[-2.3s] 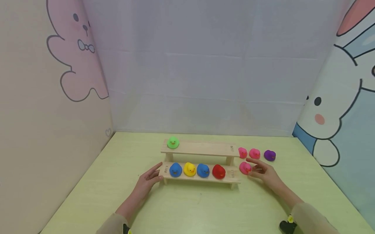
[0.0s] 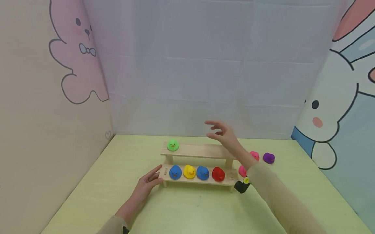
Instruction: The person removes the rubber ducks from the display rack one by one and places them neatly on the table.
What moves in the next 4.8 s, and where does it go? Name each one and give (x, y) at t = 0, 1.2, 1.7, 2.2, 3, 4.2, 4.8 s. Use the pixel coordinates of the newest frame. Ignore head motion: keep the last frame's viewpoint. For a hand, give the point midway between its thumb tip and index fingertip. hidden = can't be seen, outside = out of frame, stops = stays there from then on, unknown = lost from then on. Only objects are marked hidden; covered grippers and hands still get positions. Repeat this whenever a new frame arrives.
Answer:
green rubber duck: (173, 146) (172, 145) (172, 145) (173, 145) (174, 143) (210, 143) (242, 145)
right hand: (206, 128) (171, 142) (170, 144) (171, 143) (172, 141) (209, 142) (243, 144)

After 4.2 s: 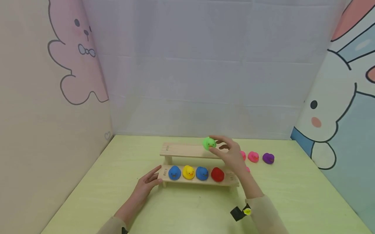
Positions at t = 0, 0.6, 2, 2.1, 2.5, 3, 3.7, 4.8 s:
green rubber duck: (209, 144) (242, 145) (258, 170) stops
right hand: (209, 143) (243, 144) (258, 168) (257, 168) (258, 170) (258, 170) (256, 157) (230, 160)

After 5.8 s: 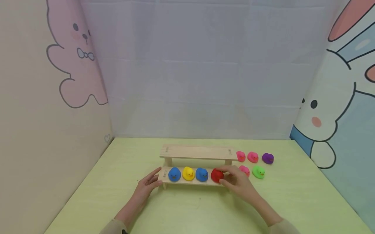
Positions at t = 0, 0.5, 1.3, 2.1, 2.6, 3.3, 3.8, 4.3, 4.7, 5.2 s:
red rubber duck: (217, 175) (217, 175) (217, 175) (216, 176) (227, 169) (267, 156) (276, 165) (274, 171) stops
right hand: (217, 175) (216, 176) (216, 175) (216, 175) (227, 168) (268, 155) (276, 163) (274, 169) stops

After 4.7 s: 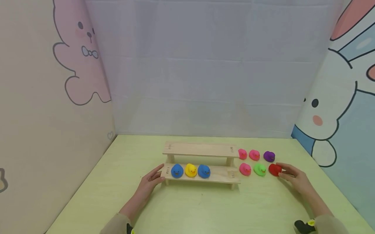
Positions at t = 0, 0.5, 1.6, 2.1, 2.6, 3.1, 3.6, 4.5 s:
right hand: (277, 167) (277, 168) (277, 168) (276, 167) (269, 150) (244, 143) (215, 154) (204, 170)

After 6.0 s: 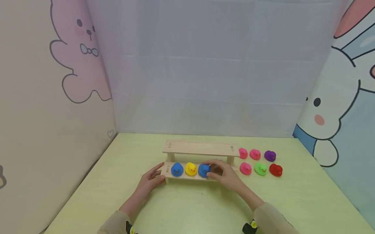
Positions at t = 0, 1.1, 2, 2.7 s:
blue rubber duck: (204, 170) (204, 172) (232, 169) (246, 172)
right hand: (204, 169) (205, 170) (233, 169) (247, 172)

